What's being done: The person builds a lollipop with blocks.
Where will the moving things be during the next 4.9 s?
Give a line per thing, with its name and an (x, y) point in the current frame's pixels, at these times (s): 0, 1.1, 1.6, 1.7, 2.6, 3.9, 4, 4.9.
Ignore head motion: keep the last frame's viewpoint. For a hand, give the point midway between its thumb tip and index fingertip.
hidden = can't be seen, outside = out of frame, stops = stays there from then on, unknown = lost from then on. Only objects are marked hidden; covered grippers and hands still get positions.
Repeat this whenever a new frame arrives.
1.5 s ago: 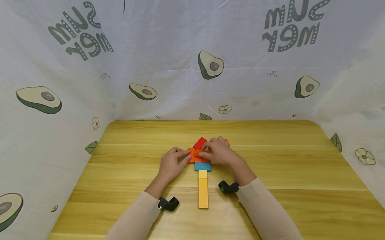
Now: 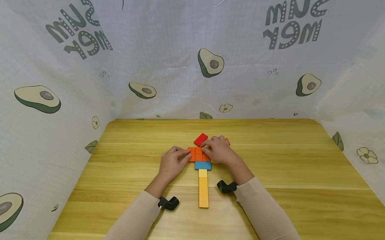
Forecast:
small orange square block: (227, 142) (225, 142) (220, 141) (216, 142) (207, 150) stops
right hand: (208, 150) (233, 143) (229, 143) (225, 144) (215, 151) (214, 151) (216, 152) (219, 152)

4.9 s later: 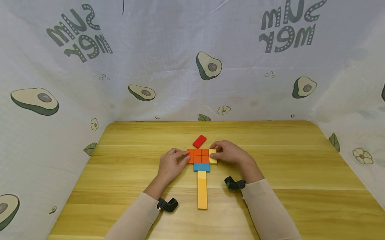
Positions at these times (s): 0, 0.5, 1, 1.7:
right hand: (217, 153) (213, 140) (209, 138) (213, 144)

